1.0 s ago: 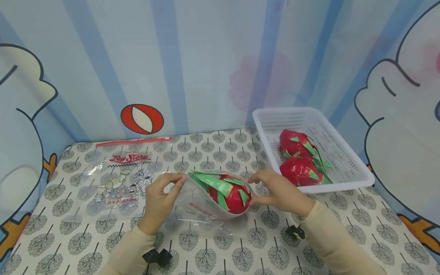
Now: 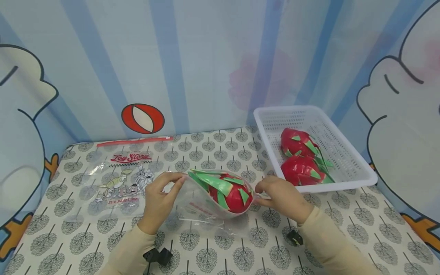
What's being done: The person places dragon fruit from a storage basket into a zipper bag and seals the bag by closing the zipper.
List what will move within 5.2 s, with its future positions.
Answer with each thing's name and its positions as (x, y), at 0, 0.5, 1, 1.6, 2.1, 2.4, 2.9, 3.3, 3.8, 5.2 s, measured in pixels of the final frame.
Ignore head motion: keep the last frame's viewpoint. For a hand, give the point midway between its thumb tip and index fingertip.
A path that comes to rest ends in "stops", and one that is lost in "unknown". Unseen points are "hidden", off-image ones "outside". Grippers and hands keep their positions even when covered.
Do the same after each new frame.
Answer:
frosted zipper bag with pink lettering: (211, 205) (211, 206) (211, 207) (210, 205) (210, 203) (208, 208) (212, 195) (210, 183) stops
red dragon fruit with green leaves: (230, 192) (230, 192) (227, 189) (229, 190) (229, 188) (222, 196) (229, 182) (219, 198) (216, 203) (210, 204)
left hand: (188, 175) (187, 174) (180, 170) (168, 164) (167, 161) (171, 163) (158, 157) (155, 156) (153, 155) (161, 157)
right hand: (252, 193) (254, 192) (256, 185) (259, 171) (258, 168) (250, 180) (256, 158) (262, 150) (262, 149) (262, 159)

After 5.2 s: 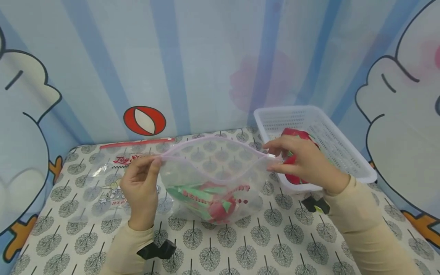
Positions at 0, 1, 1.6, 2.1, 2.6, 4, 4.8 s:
red dragon fruit with green leaves: (298, 173) (298, 173) (298, 173) (298, 173) (301, 169) (299, 169) (300, 157)
right hand: (262, 157) (284, 155) (294, 155) (296, 160) (294, 163) (292, 166) (296, 155)

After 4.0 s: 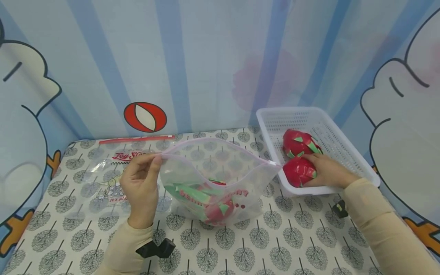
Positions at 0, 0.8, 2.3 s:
red dragon fruit with green leaves: (302, 172) (303, 160) (299, 150)
right hand: (294, 168) (298, 157) (295, 147)

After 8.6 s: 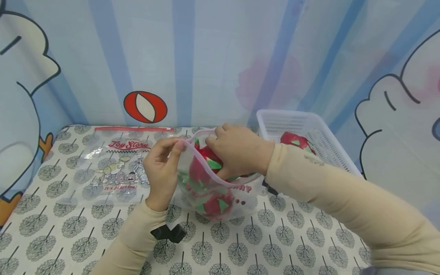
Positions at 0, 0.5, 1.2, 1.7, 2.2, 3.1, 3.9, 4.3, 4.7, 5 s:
frosted zipper bag with pink lettering: (219, 186) (219, 186) (219, 185) (220, 185) (220, 184) (219, 184) (219, 181) (223, 180) stops
red dragon fruit with green leaves: (214, 203) (214, 203) (214, 203) (214, 203) (214, 203) (214, 203) (216, 200) (223, 205) (230, 200) (229, 200)
red dragon fruit with green leaves: (208, 164) (207, 170) (209, 169) (212, 168) (215, 167) (214, 165) (215, 165) (219, 167) stops
left hand: (185, 141) (183, 142) (180, 140) (180, 140) (179, 140) (176, 138) (173, 138) (171, 138) (173, 141) (176, 142)
right hand: (213, 162) (211, 165) (211, 161) (214, 158) (237, 148) (272, 160) (269, 165) (275, 158) (278, 148) (274, 154)

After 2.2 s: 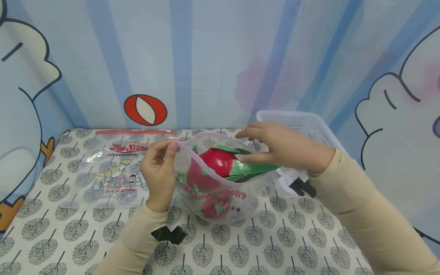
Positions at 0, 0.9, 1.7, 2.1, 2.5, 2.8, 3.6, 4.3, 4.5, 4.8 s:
frosted zipper bag with pink lettering: (220, 186) (219, 185) (219, 182) (222, 181) (224, 176) (223, 178) (227, 179) (224, 177) stops
red dragon fruit with green leaves: (213, 206) (213, 206) (216, 201) (223, 206) (230, 201) stops
red dragon fruit with green leaves: (214, 168) (213, 167) (214, 166) (218, 168) stops
right hand: (237, 149) (272, 160) (268, 166) (275, 159) (277, 149) (274, 155) (280, 152) (274, 149) stops

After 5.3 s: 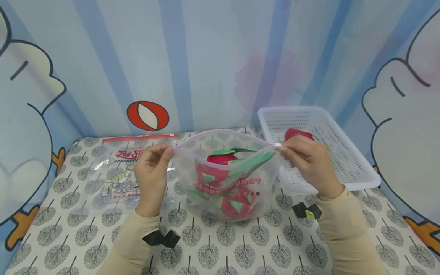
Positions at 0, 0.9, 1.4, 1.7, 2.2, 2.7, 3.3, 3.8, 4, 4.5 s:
red dragon fruit with green leaves: (219, 171) (221, 171) (215, 176) (211, 182) (217, 177) (214, 173) (215, 184) stops
left hand: (175, 147) (184, 136) (177, 149) (177, 157) (175, 155) (185, 150) (201, 138) (251, 145) (254, 144) (258, 145)
right hand: (274, 149) (270, 151) (268, 144) (268, 140) (272, 140) (262, 143) (257, 144) stops

